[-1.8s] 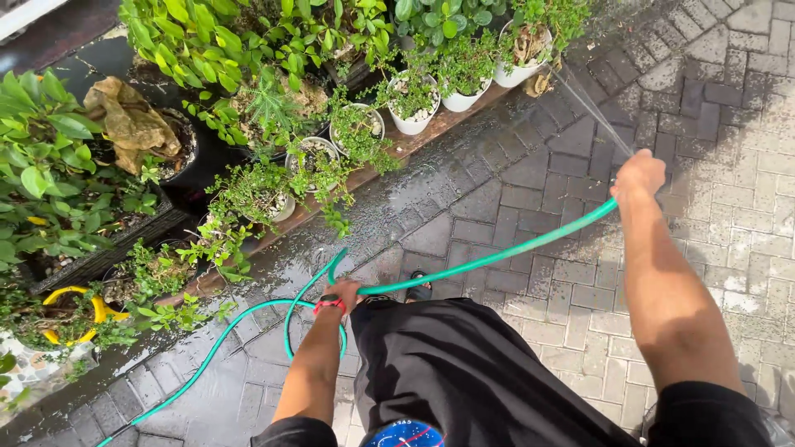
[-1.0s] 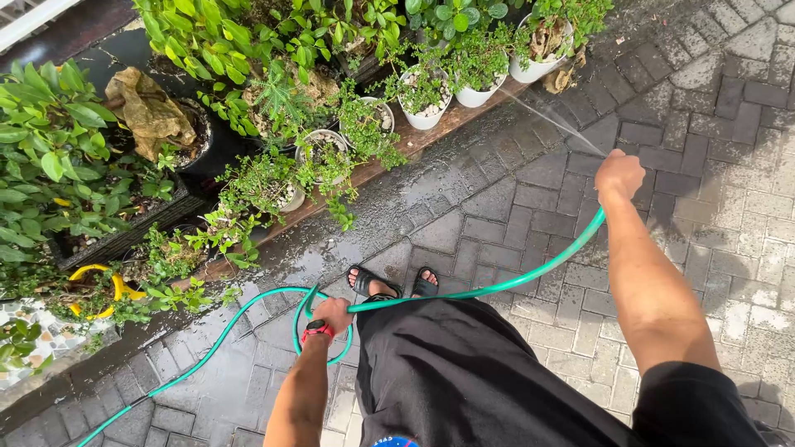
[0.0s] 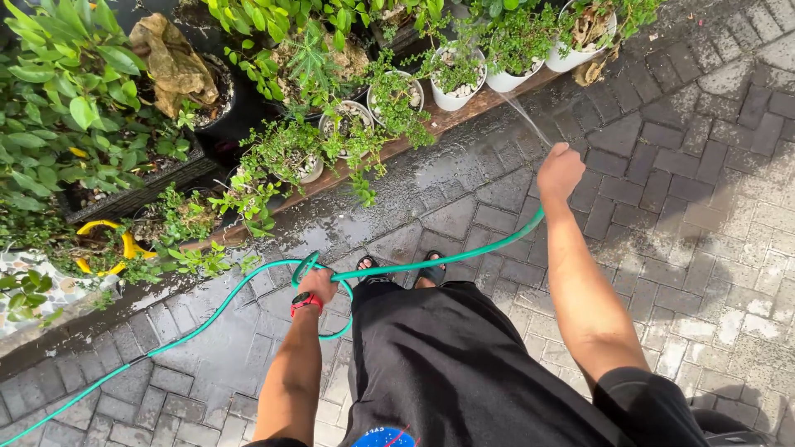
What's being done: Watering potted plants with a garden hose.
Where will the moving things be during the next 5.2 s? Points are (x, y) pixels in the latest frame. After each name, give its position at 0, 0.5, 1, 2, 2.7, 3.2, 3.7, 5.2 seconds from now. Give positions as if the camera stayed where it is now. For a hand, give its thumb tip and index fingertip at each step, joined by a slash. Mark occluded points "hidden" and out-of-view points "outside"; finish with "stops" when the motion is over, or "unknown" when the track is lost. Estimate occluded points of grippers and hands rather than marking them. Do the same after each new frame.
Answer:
green garden hose: (435, 262) (405, 266) (388, 268) (384, 273) (387, 278) (399, 271) (399, 267) (409, 262)
left hand: (337, 280)/(332, 277) (323, 281)/(320, 278) (304, 278)/(303, 275) (304, 287)/(303, 281) (306, 291)/(305, 287) (314, 294)/(312, 289) (315, 295)/(312, 289) (315, 295)/(313, 296)
right hand: (566, 142)/(556, 158) (542, 147)/(536, 164) (526, 161)/(521, 178) (485, 157)/(493, 170) (489, 156)/(504, 156) (504, 160)/(513, 169) (499, 199)/(503, 212) (552, 218)/(550, 228)

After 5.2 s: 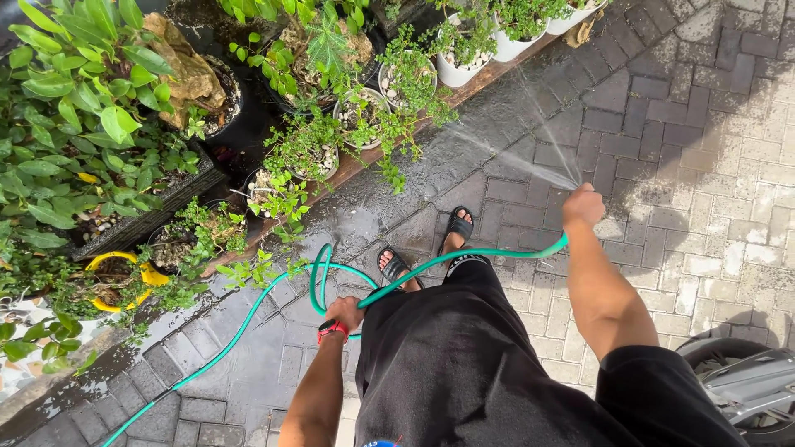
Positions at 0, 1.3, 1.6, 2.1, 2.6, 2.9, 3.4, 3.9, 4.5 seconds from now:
green garden hose: (453, 255) (469, 272) (473, 280) (466, 279) (460, 271) (454, 270) (440, 267) (445, 260) (493, 226)
left hand: (364, 306)/(360, 308) (365, 297)/(357, 294) (365, 296)/(359, 293) (359, 296)/(356, 294) (362, 300)/(354, 297) (362, 299)/(355, 296) (359, 302)/(354, 297) (365, 306)/(358, 302) (406, 275)/(392, 271)
right hand: (584, 187)/(581, 198) (654, 243)/(651, 244) (666, 262)/(669, 263) (657, 222)/(655, 225) (632, 181)/(629, 184) (594, 152)/(589, 162) (541, 131)/(532, 149) (552, 96)/(546, 115) (646, 34)/(640, 46)

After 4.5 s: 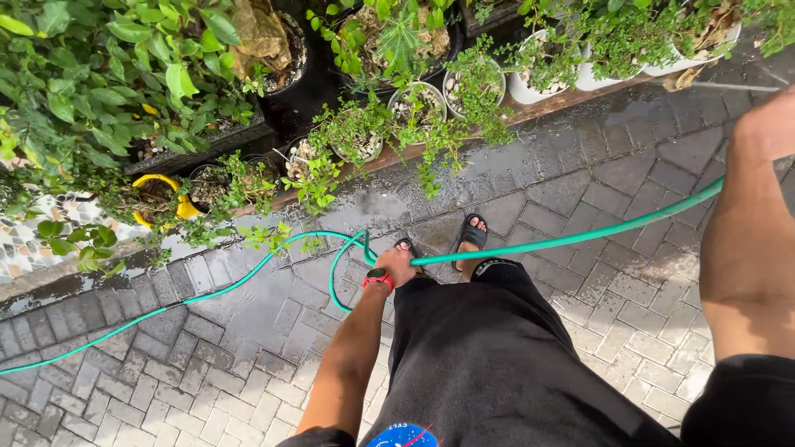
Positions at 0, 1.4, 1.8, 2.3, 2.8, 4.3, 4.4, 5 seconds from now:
green garden hose: (522, 248) (529, 232) (522, 238) (510, 245) (490, 253) (482, 264) (482, 264) (491, 263)
left hand: (418, 266)/(407, 257) (427, 263)/(420, 262) (424, 266)/(418, 265) (417, 268)/(407, 266) (398, 274)/(393, 272) (388, 279)/(382, 275) stops
right hand: (785, 90)/(771, 101) (609, 106)/(615, 93) (584, 110)/(584, 99) (590, 104)/(594, 99) (556, 114)/(576, 108) (582, 136)/(593, 154) (587, 136)/(596, 152) (616, 136)/(619, 165)

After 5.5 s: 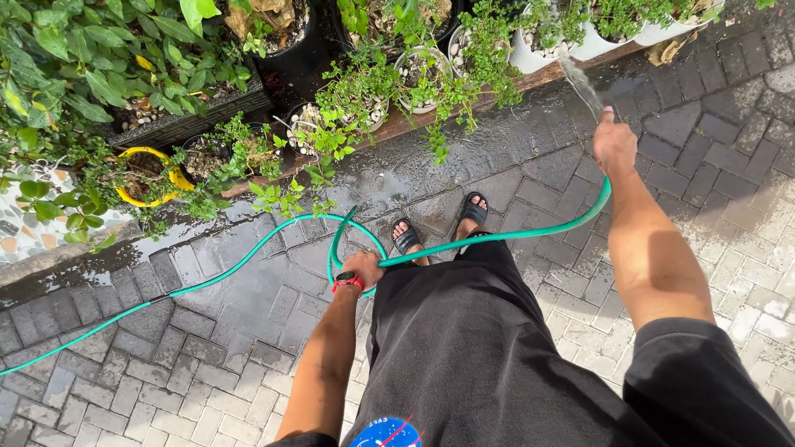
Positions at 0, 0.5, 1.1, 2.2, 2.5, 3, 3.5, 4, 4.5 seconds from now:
green garden hose: (484, 238) (484, 239) (484, 239) (476, 236) (475, 233) (474, 234) (466, 231) (463, 225) (474, 232)
right hand: (609, 107)/(600, 144) (605, 117)/(604, 143) (604, 119)/(609, 137) (588, 100)/(586, 117) (591, 93)/(586, 113) (584, 81)/(577, 103) (586, 63)/(577, 89) (568, 62)/(562, 90) (572, 72)/(573, 90)

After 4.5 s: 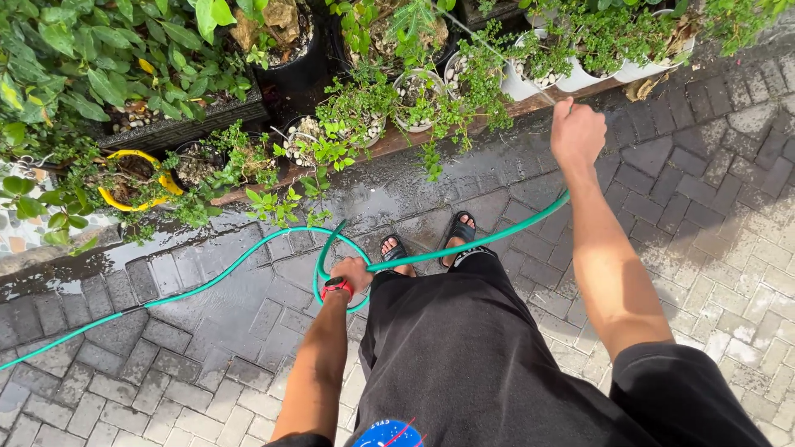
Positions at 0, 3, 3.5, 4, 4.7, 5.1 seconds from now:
green garden hose: (466, 246) (454, 135) (466, 130) (456, 137) (450, 143) (447, 145)
left hand: (368, 272)/(360, 268) (394, 174)/(389, 174) (394, 175)/(388, 178) (387, 178)/(380, 179) (387, 186)/(380, 190) (387, 189)/(379, 192)

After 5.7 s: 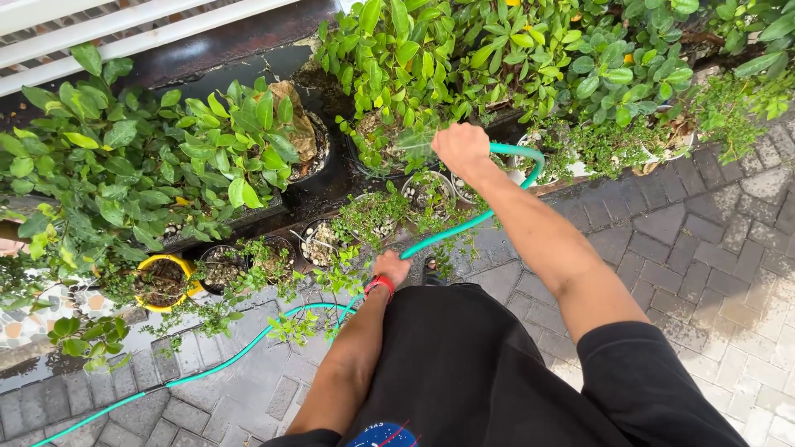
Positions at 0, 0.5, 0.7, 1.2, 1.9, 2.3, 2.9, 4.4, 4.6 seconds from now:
green garden hose: (462, 227) (463, 237) (452, 227) (465, 234) (474, 236) (478, 236) (485, 253) (463, 299) (457, 302)
left hand: (410, 260)/(397, 257) (406, 261)/(401, 261) (407, 259)/(398, 259) (409, 260)/(400, 260) (414, 257)/(400, 258) (411, 258)/(402, 259) (415, 263)/(403, 263) (411, 283)/(406, 284) (401, 282)/(393, 283)
right hand: (443, 142)/(453, 147) (448, 141)/(459, 149) (436, 149)/(446, 156) (450, 145)/(462, 153) (496, 115)/(508, 129) (502, 114)/(513, 130) (548, 150)/(552, 166) (587, 261)/(577, 274) (590, 265)/(579, 281)

